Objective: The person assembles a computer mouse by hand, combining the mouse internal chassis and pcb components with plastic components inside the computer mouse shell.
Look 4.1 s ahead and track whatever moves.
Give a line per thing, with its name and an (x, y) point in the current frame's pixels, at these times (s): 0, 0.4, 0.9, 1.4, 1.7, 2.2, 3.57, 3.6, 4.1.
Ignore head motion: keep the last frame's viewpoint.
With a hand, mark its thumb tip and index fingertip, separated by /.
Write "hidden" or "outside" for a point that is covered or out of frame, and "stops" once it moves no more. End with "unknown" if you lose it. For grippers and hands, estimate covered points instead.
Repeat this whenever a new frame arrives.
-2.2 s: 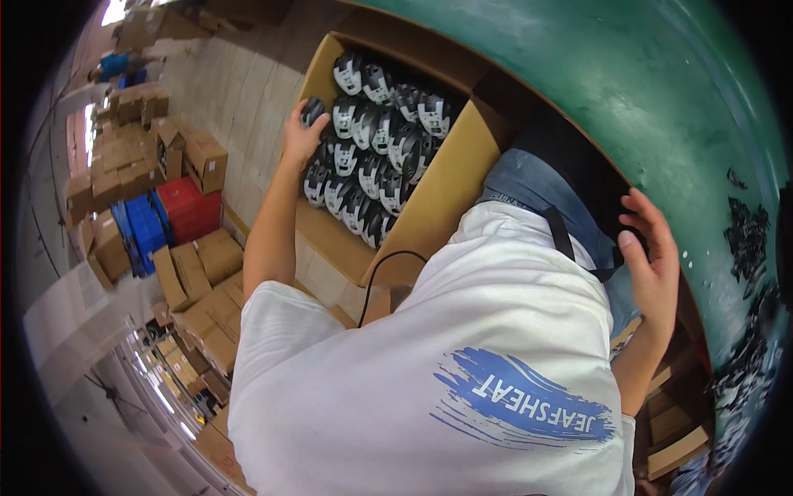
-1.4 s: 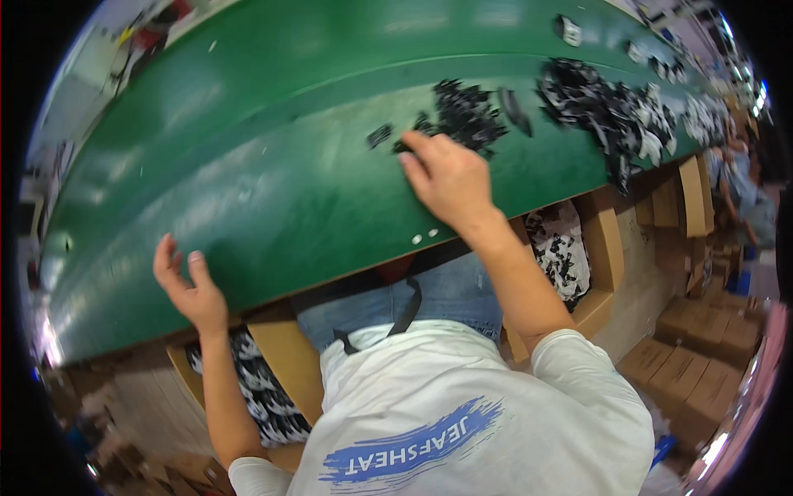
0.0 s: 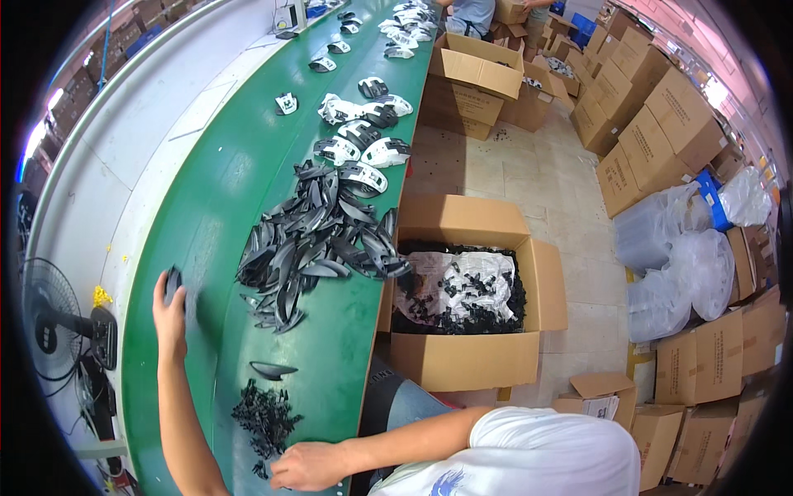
black and white mouse shell: (172, 285) outside outside outside outside outside outside outside outside
small black plastic insert: hidden (288, 489) outside outside outside outside outside outside hidden
left hand: (177, 293)/(164, 274) outside outside outside outside outside/(317, 495) outside/(321, 488) outside/(323, 487) outside/(334, 493)
right hand: (290, 488)/(278, 484) (291, 492)/(281, 485) outside outside outside outside (352, 495)/outside (353, 495)/(344, 495) outside

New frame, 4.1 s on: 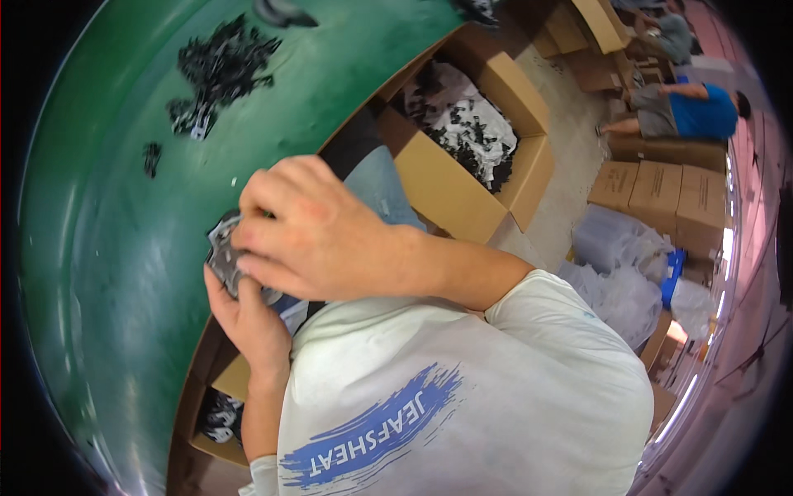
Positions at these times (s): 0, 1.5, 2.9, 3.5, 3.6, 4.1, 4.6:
black and white mouse shell: (230, 254) (262, 239) (271, 229) (280, 220) (278, 221) (263, 229) (234, 255)
small black plastic insert: hidden (257, 239) (262, 231) (269, 219) (267, 221) (259, 226) (222, 259)
left hand: (249, 265)/(232, 234) (261, 257)/(233, 220) (268, 254)/(239, 225) (274, 253)/(254, 212) (271, 251)/(254, 212) (251, 253)/(248, 218) (181, 287)/(219, 232)
right hand: (254, 263)/(255, 245) (286, 251)/(236, 188) (278, 243)/(244, 170) (282, 242)/(254, 158) (283, 243)/(255, 155) (289, 255)/(256, 154) (257, 295)/(210, 184)

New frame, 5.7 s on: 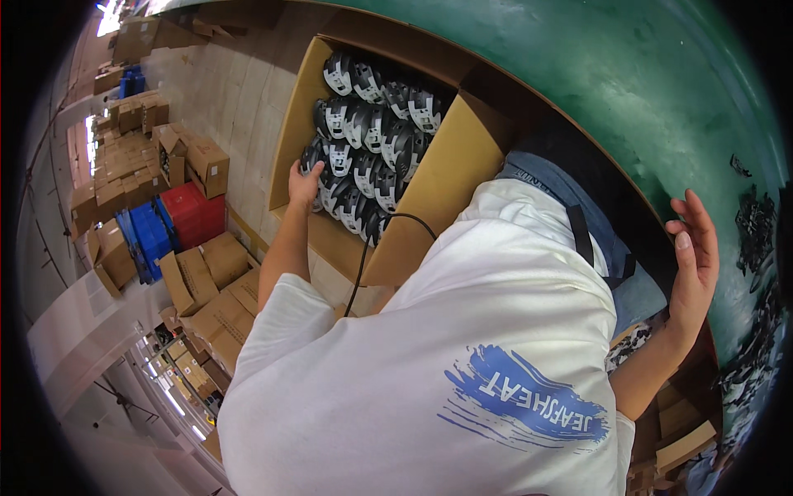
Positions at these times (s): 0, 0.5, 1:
black and white mouse shell: (310, 159) (332, 148) hidden
left hand: (323, 159)/(300, 158) (324, 132)/(298, 127) outside
right hand: (683, 233)/(689, 194) (685, 324)/(695, 273) (645, 345)/(643, 333)

